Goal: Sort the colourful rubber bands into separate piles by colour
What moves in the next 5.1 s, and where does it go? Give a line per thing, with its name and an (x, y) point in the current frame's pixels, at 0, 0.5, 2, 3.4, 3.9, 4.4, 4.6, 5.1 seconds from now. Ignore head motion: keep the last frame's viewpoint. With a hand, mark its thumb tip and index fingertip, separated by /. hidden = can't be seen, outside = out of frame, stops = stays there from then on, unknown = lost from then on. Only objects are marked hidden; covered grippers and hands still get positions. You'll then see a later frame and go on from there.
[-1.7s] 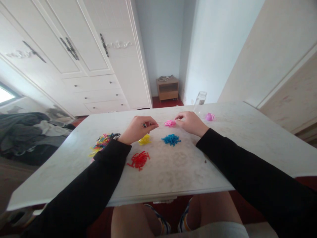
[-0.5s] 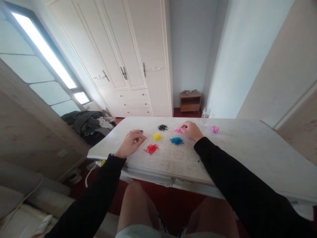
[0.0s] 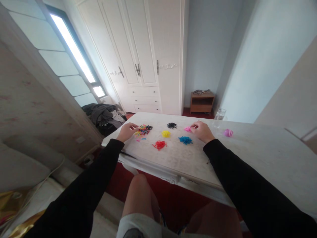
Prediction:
small bunch of mixed-colour rubber bands: hidden hidden (142, 125) (169, 120) (169, 120) (175, 122) stops
left hand: (139, 129)/(138, 129) (142, 129)/(140, 129) (146, 125)/(143, 124) (172, 122)/(171, 121) (172, 119)/(170, 119) (176, 121)/(175, 121) (177, 122)/(176, 123) (178, 122)/(176, 123)
right hand: (192, 128)/(191, 129) (192, 129)/(192, 130) (191, 129)/(190, 131) (184, 131)/(182, 131) (184, 132)/(182, 133) (180, 134)/(175, 128) (178, 135)/(172, 127) (178, 135)/(172, 125)

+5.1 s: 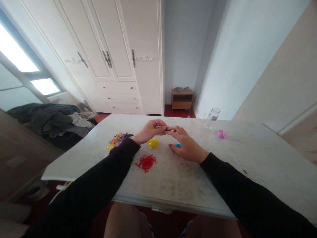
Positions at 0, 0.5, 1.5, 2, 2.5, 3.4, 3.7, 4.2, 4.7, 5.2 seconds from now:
small bunch of mixed-colour rubber bands: (166, 128) (165, 127) (164, 126) (162, 124) (158, 123) (163, 128) (163, 129) (165, 132) stops
blue rubber band: hidden hidden (167, 126) (164, 124) (161, 122) (173, 134) (179, 142) hidden hidden hidden
pink rubber band: hidden hidden hidden hidden hidden hidden hidden (167, 134) (168, 134) (182, 127)
left hand: (169, 128)/(166, 129) (168, 128)/(166, 128) (167, 127)/(165, 126) (164, 125)/(161, 124) (162, 122)/(158, 121) (166, 129)/(164, 128) (167, 131)/(164, 129) (169, 135)/(167, 133) stops
right hand: (170, 145)/(161, 133) (170, 146)/(161, 133) (169, 146)/(161, 133) (170, 145)/(162, 132) (168, 142)/(164, 133) (175, 132)/(174, 137) (175, 138)/(180, 146) (172, 140)/(168, 138) (172, 140)/(166, 137) (183, 127)/(182, 132)

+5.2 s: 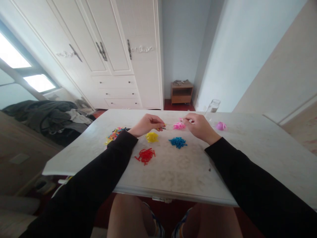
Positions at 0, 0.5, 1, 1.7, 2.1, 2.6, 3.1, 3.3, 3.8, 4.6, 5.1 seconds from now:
small bunch of mixed-colour rubber bands: (163, 126) (162, 126) (155, 129) (151, 130) (152, 129) (160, 127) (161, 126) (160, 126) (154, 122) (155, 129) (155, 129)
left hand: (167, 126)/(164, 126) (166, 126)/(164, 126) (159, 133)/(158, 131) (153, 132)/(153, 132) (155, 131)/(154, 129) (163, 131)/(161, 127) (162, 131)/(162, 129) (162, 129)/(160, 127) (159, 123)/(156, 118) (157, 134)/(158, 129) (157, 131)/(156, 131)
right hand: (182, 120)/(181, 125) (186, 123)/(186, 128) (185, 121)/(188, 127) (184, 121)/(187, 128) (184, 122)/(185, 128) (164, 143)/(155, 137) (167, 136)/(160, 132) (167, 135)/(159, 130) (168, 133)/(163, 133) (168, 135)/(165, 137) (168, 135)/(166, 138)

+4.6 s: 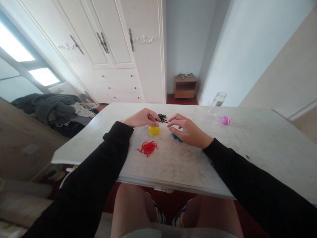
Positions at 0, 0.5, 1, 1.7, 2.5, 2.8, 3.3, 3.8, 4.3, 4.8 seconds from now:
left hand: (159, 127)/(161, 123) (160, 124)/(159, 124) (160, 122)/(158, 125) (165, 123)/(167, 125) (150, 106)/(150, 110) (129, 101)/(129, 103) (126, 125)/(126, 124) (127, 121)/(125, 123) (112, 133)/(110, 135) (113, 140)/(112, 141)
right hand: (170, 128)/(167, 131) (170, 128)/(168, 131) (178, 117)/(178, 123) (177, 118)/(177, 123) (183, 114)/(183, 120) (184, 114)/(184, 120) (183, 116)/(183, 121) (183, 117)/(184, 122) stops

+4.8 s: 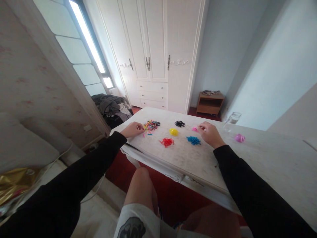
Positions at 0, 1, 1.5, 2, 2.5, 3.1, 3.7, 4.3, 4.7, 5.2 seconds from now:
few mixed-colour rubber bands: (145, 130) (161, 128) (171, 126) (173, 127) (175, 129) (174, 126) (173, 126) (179, 119) hidden hidden
pink rubber band: hidden hidden hidden (175, 127) (177, 130) (201, 125) (205, 129) hidden hidden hidden
left hand: (144, 131)/(143, 132) (161, 128)/(158, 130) (171, 127)/(172, 128) (173, 127)/(173, 128) (176, 129)/(174, 130) (174, 127)/(172, 127) (175, 126)/(172, 126) (180, 120)/(180, 119) (171, 120)/(171, 120) (149, 124)/(146, 125)
right hand: (197, 127)/(198, 132) (195, 129)/(194, 133) (195, 129)/(195, 134) (189, 132)/(188, 133) (180, 139)/(175, 132) (201, 125)/(198, 126) (206, 126)/(207, 132) stops

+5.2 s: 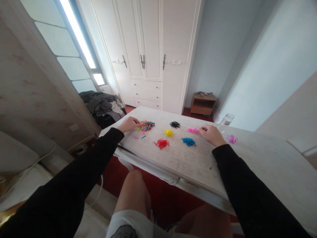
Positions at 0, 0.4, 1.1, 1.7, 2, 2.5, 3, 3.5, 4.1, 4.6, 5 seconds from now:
small clump of multicoloured rubber bands: hidden hidden hidden (140, 126) (140, 126) (142, 124) (144, 124) (141, 122) (154, 120) (173, 121) (172, 122)
left hand: (143, 125)/(140, 126) (141, 126)/(139, 126) (140, 124)/(139, 124) (141, 127)/(139, 127) (141, 128)/(141, 127) (143, 125)/(143, 125) (143, 126)/(143, 127) (142, 122)/(142, 123) (157, 120)/(155, 120) (175, 121)/(173, 121) (174, 123)/(172, 123)

